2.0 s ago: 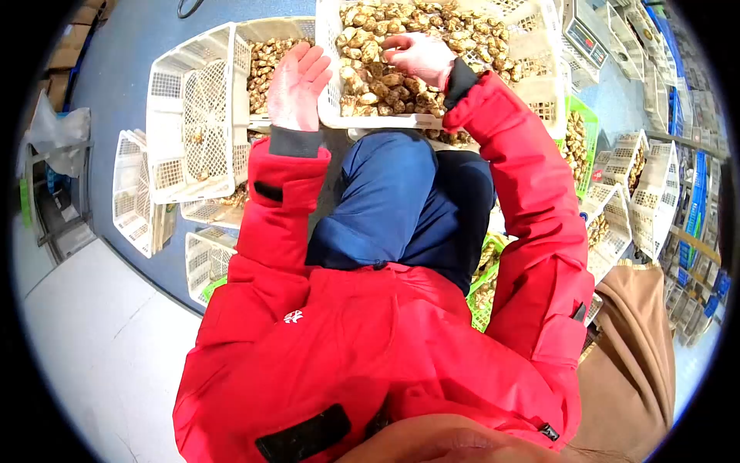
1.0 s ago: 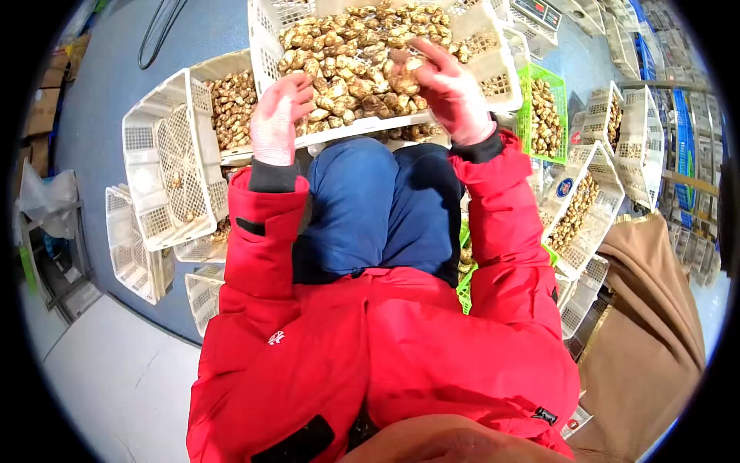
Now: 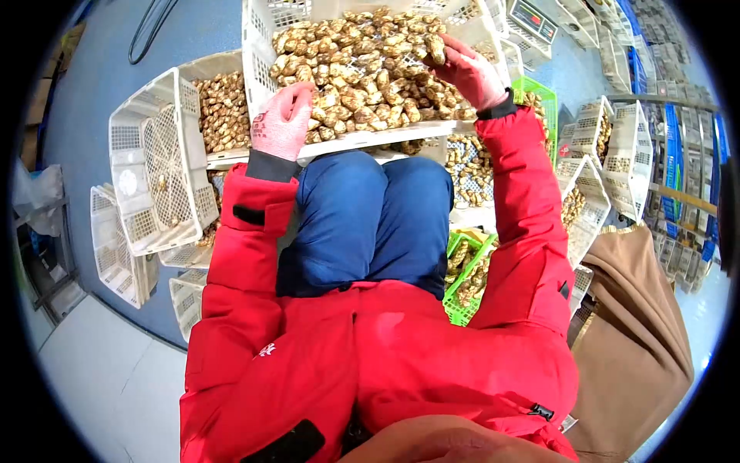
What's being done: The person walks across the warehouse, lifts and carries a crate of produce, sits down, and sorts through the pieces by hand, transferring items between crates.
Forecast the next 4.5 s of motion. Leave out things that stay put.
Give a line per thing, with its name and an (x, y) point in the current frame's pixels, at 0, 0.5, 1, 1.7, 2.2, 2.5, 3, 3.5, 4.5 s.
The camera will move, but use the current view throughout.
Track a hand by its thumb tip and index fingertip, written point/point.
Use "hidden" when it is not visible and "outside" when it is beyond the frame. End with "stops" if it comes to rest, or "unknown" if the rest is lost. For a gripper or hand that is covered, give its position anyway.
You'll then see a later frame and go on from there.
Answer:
brown and cream mushroom: (436, 49) (500, 49) hidden hidden hidden hidden hidden hidden hidden
brown and cream mushroom: hidden hidden hidden (344, 65) (389, 58) (445, 56) hidden hidden hidden
right hand: (451, 53)/(438, 39) (507, 56)/(500, 40) (343, 76)/(345, 58) (341, 84)/(342, 52) (406, 59)/(386, 33) (463, 65)/(447, 31) (360, 69)/(365, 60) (367, 56)/(351, 45) (354, 74)/(338, 57)

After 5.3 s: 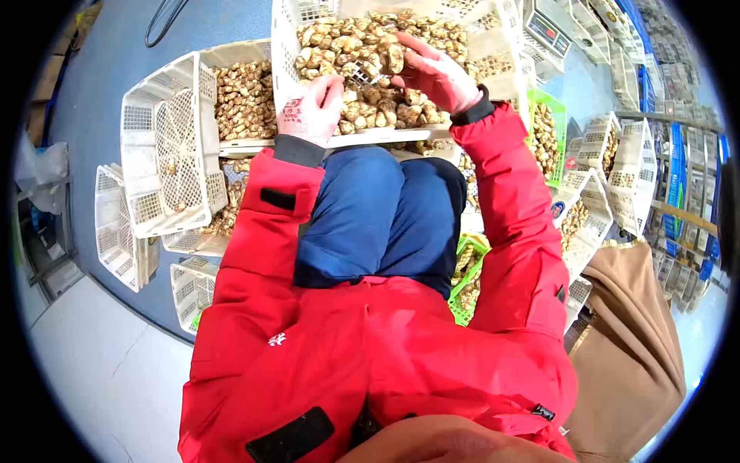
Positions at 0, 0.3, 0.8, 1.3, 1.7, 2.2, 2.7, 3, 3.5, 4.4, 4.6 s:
brown and cream mushroom: (395, 57) (439, 52) hidden hidden hidden hidden hidden hidden hidden hidden hidden
brown and cream mushroom: hidden hidden hidden (392, 72) (438, 83) (441, 97) (542, 80) hidden hidden hidden hidden
right hand: (414, 58)/(394, 39) (450, 73)/(440, 38) (508, 109)/(512, 89) (401, 75)/(392, 64) (451, 86)/(430, 58) (442, 108)/(437, 68) (539, 81)/(545, 60) (465, 64)/(467, 50) (423, 101)/(410, 79) (387, 86)/(397, 74) (397, 72)/(393, 63)

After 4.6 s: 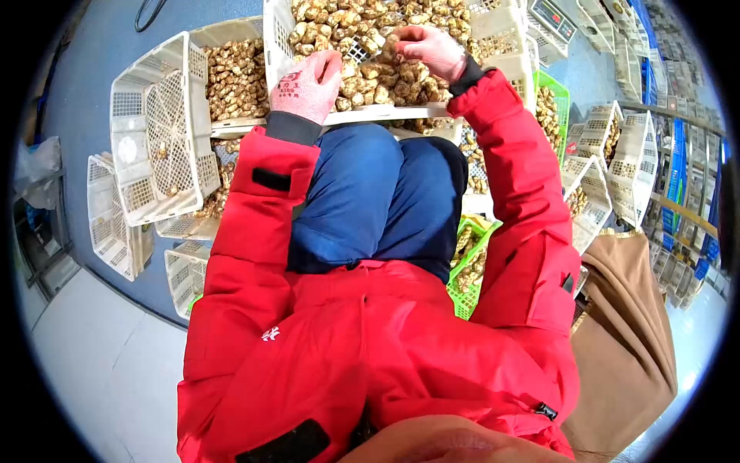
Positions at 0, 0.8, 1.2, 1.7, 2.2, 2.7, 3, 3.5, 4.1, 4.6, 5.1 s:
brown and cream mushroom: (391, 47) (348, 63) (341, 63) (337, 64) (336, 65) (336, 65) (350, 63) (439, 73) (218, 105) hidden hidden
brown and cream mushroom: hidden hidden (398, 53) (406, 47) (403, 54) (488, 83) (560, 136) hidden hidden hidden hidden
brown and cream mushroom: hidden hidden hidden hidden hidden hidden hidden hidden hidden (375, 53) (315, 63)
left hand: (337, 63)/(332, 57) (343, 46)/(360, 44) (329, 42)/(354, 37) (328, 42)/(351, 40) (323, 41)/(348, 37) (321, 43)/(346, 34) (333, 41)/(364, 37) (426, 62)/(443, 57) (211, 91)/(222, 76) (291, 63)/(296, 49) (314, 71)/(325, 49)
right hand: (398, 47)/(394, 37) (400, 49)/(399, 32) (412, 60)/(401, 40) (422, 54)/(402, 27) (420, 56)/(399, 30) (508, 99)/(497, 69) (557, 135)/(564, 131) (443, 82)/(440, 49) (397, 49)/(397, 34) (384, 68)/(378, 39) (404, 57)/(395, 31)

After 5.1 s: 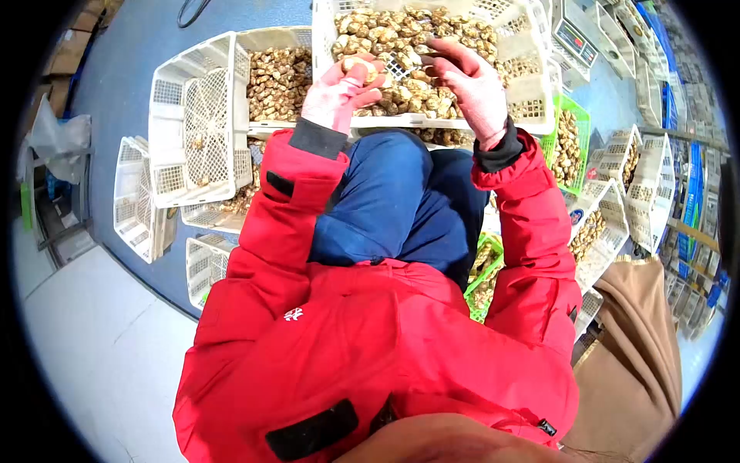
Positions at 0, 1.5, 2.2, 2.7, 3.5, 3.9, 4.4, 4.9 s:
brown and cream mushroom: (360, 68) (362, 80) (327, 84) (309, 84) (301, 85) (338, 87) (352, 89) (352, 91)
brown and cream mushroom: (438, 68) (401, 71) hidden hidden hidden hidden hidden hidden
brown and cream mushroom: hidden hidden hidden hidden (383, 65) (466, 87) (523, 111) hidden
left hand: (359, 75)/(368, 58) (382, 74)/(382, 63) (316, 60)/(326, 52) (296, 62)/(309, 53) (287, 61)/(301, 53) (329, 58)/(342, 51) (351, 61)/(365, 60) (351, 68)/(362, 63)
right hand: (436, 69)/(429, 46) (415, 83)/(398, 66) (420, 90)/(422, 65) (501, 93)/(494, 68) (394, 60)/(378, 52) (477, 84)/(452, 66) (542, 111)/(526, 96) (470, 98)/(476, 83)

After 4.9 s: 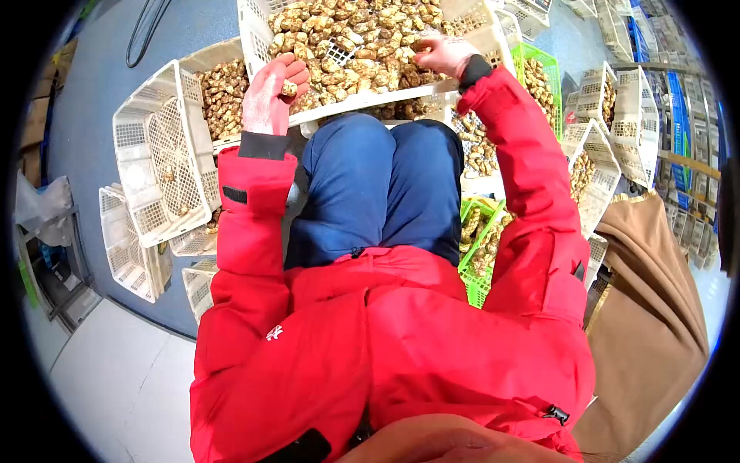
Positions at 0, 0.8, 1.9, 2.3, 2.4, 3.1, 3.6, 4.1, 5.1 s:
brown and cream mushroom: (288, 88) (291, 89) (293, 89) (291, 90) (291, 90) (287, 92) (279, 93) (263, 79) (285, 87)
brown and cream mushroom: hidden hidden hidden hidden hidden (337, 50) (322, 36) (296, 61) (324, 56)
left hand: (280, 66)/(292, 57) (278, 67)/(293, 59) (284, 65)/(296, 58) (326, 59)/(333, 52) (333, 63)/(337, 52) (279, 65)/(286, 55) (265, 68)/(276, 36) (241, 64)/(253, 28) (278, 63)/(286, 48)
right hand: (418, 64)/(423, 48) (439, 57)/(426, 27) (381, 43)/(381, 45) (383, 54)/(365, 45) (370, 64)/(356, 47) (330, 50)/(320, 30) (336, 27)/(330, 9) (317, 40)/(300, 31) (333, 65)/(324, 38)

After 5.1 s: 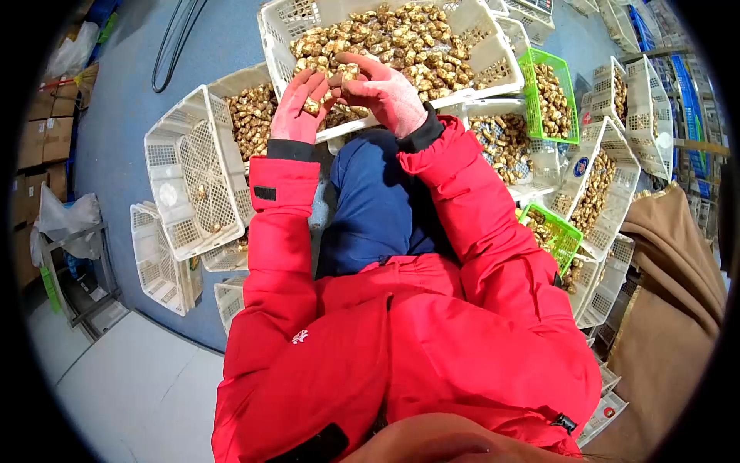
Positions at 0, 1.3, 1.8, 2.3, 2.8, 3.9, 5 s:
brown and cream mushroom: (311, 106) (318, 105) (317, 106) (318, 105) (340, 106) (365, 85) (379, 62)
brown and cream mushroom: hidden hidden hidden (381, 50) (344, 61) (557, 127) hidden
left hand: (303, 84)/(309, 71) (310, 83)/(320, 75) (308, 79)/(325, 79) (310, 79)/(325, 78) (326, 66)/(349, 69) (325, 60)/(359, 56) (360, 70)/(379, 83)
right hand: (352, 84)/(342, 60) (389, 57)/(388, 56) (390, 55)/(390, 56) (390, 57)/(389, 56) (360, 49)/(343, 41) (568, 138)/(559, 127) (390, 55)/(377, 34)

